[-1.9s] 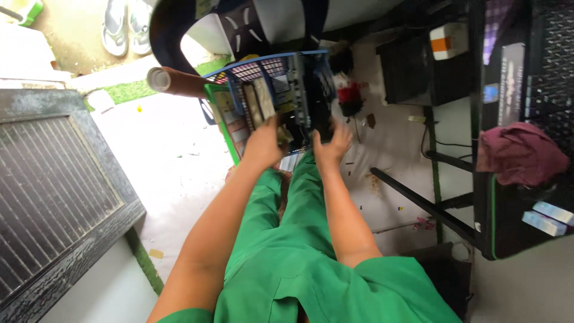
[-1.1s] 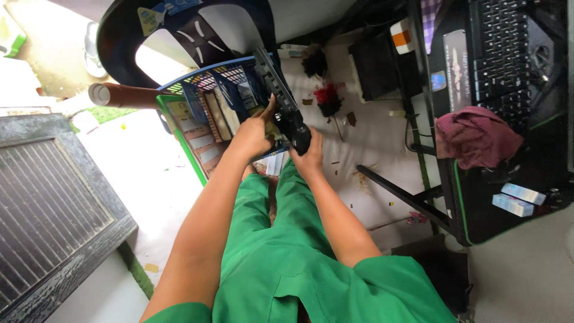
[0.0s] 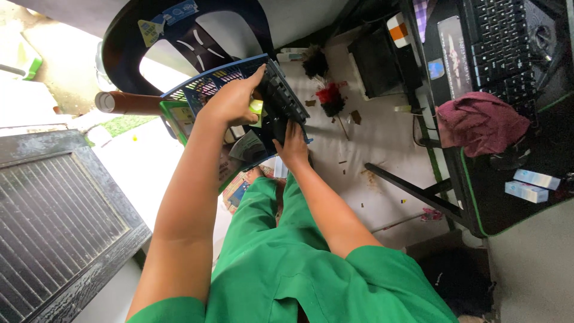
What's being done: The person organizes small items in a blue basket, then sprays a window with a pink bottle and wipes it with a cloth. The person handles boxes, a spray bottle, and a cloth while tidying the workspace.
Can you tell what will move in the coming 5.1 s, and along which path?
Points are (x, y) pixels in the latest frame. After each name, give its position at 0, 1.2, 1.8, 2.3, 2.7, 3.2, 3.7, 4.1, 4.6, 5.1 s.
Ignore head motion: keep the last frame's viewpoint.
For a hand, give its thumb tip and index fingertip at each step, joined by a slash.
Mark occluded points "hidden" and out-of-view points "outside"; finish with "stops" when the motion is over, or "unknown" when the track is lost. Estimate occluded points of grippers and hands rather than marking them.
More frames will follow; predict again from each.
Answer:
small dark grey keyboard: (284, 93) (280, 109) (269, 78) stops
small yellow box: (256, 110) hidden hidden (264, 146) (265, 136) (258, 126) (260, 115) stops
left hand: (254, 120)/(263, 62) (272, 152)/(265, 108) (279, 142)/(271, 98) (267, 153)/(262, 133) (259, 143)/(258, 123) (255, 149)/(256, 140) (248, 158)/(253, 151) (249, 156)/(253, 151) (250, 157)/(254, 145) (343, 172)/(351, 159)
right hand: (274, 141)/(291, 116) (287, 124)/(293, 113) (282, 115)/(296, 96) (279, 150)/(282, 129) (270, 145)/(268, 129) (267, 134)/(261, 122) (268, 135)/(262, 126) (272, 132)/(263, 120) (268, 132)/(265, 131) (345, 171)/(345, 168)

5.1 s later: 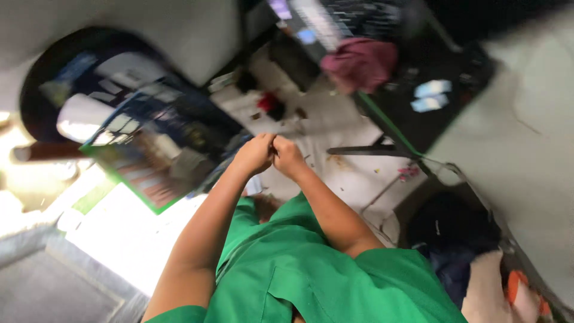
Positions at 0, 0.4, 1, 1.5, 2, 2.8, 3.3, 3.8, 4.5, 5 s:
pair of small light blue boxes: (431, 95) (420, 96) (348, 129) (252, 161) (232, 153) (234, 152) (234, 153) (235, 158) (236, 166) (217, 144)
left hand: (272, 150)/(274, 137) (411, 132)/(422, 111) (363, 138)/(362, 115) (252, 175)/(246, 156) (182, 165)/(174, 156) (182, 167)/(179, 159) (185, 171)/(181, 161) (186, 175)/(182, 166) (188, 179)/(184, 169) (194, 152)/(188, 138)
right hand: (271, 148)/(270, 146) (424, 110)/(458, 87) (369, 133)/(372, 119) (249, 169)/(241, 157) (224, 149)/(227, 151) (225, 136)/(221, 139) (224, 140)/(222, 144) (211, 150)/(208, 128) (213, 149)/(203, 131) (195, 141)/(196, 135)

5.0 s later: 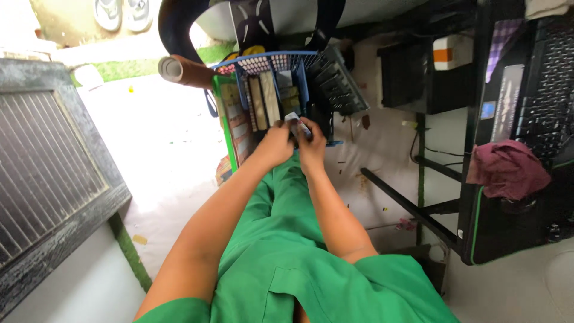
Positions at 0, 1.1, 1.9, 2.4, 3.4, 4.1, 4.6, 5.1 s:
pair of small light blue boxes: (298, 124) (289, 78) (289, 78) (288, 77) hidden hidden hidden hidden
left hand: (293, 139)/(294, 119) (278, 130)/(281, 119) (277, 128)/(281, 118) (275, 127)/(277, 118) (277, 129)/(281, 119) (283, 132)/(286, 120) (286, 133)/(288, 122) (285, 136)/(288, 125)
right hand: (298, 126)/(301, 119) (285, 91)/(289, 80) (288, 106)/(292, 85) (294, 104)/(290, 81) (289, 90)/(287, 84) (285, 97)/(287, 97) (284, 92)/(286, 75) (287, 90)/(289, 74)

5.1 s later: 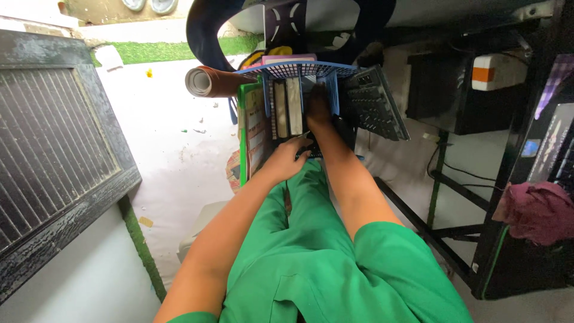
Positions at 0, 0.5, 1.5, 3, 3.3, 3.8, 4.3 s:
pink spray bottle: (288, 59) hidden hidden (285, 69) (282, 77) (306, 56) (461, 317)
thin brownish printed card: (302, 137) (301, 143) (299, 153) stops
left hand: (308, 153)/(311, 140) (308, 130)/(329, 128) (364, 209)/(396, 196) (328, 83)/(325, 71) (328, 92)/(325, 75) (319, 96)/(295, 81) (438, 214)/(375, 148)
right hand: (312, 97)/(316, 81) (300, 164)/(302, 139) (378, 245)/(371, 219) (309, 71)/(295, 49) (304, 69)/(300, 68) (341, 55)/(329, 48) (437, 226)/(472, 170)

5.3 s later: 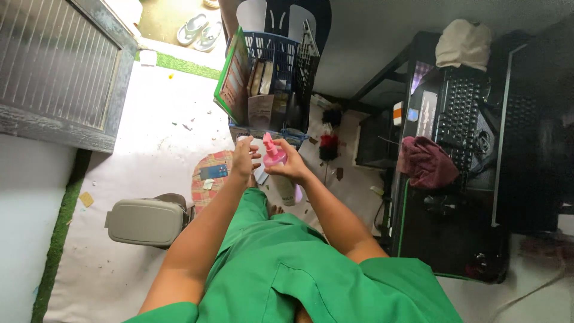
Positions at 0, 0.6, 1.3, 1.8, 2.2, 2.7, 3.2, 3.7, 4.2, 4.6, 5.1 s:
pink spray bottle: (278, 166) (278, 171) (243, 137) (257, 143) (256, 100) outside (296, 15) (292, 71) hidden hidden hidden
left hand: (247, 139)/(252, 140) (249, 140)/(256, 142) (222, 83)/(247, 91) (240, 98)/(255, 110) (239, 57)/(255, 67) outside (281, 5)/outside (279, 24)/(279, 21) outside (356, 54)/(362, 50) (372, 137)/(377, 136)
right hand: (266, 171)/(269, 145) (268, 183)/(270, 151) (233, 152)/(237, 114) (244, 148)/(257, 124) (246, 108)/(250, 84) outside (291, 29)/outside (287, 77)/(288, 69) (334, 43)/(333, 39) (351, 97)/(345, 92) (400, 152)/(424, 148)

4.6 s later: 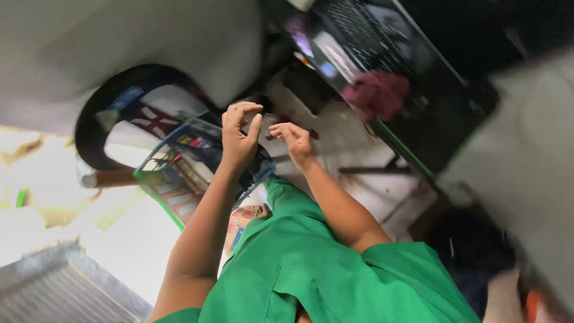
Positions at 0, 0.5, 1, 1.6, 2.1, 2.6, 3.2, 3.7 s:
maroon cloth: (376, 94) (372, 90) (384, 118) (408, 142) (412, 163) (467, 155) outside outside
left hand: (259, 118)/(259, 109) (335, 144)/(336, 138) (383, 108)/(383, 103) (409, 152)/(410, 150) (436, 140)/(438, 135) (537, 135)/(546, 127) outside outside
right hand: (283, 128)/(274, 129) (356, 117)/(369, 97) (424, 135)/(426, 126) (399, 147)/(425, 136) (463, 162)/(462, 144) (509, 162)/(506, 140) outside outside

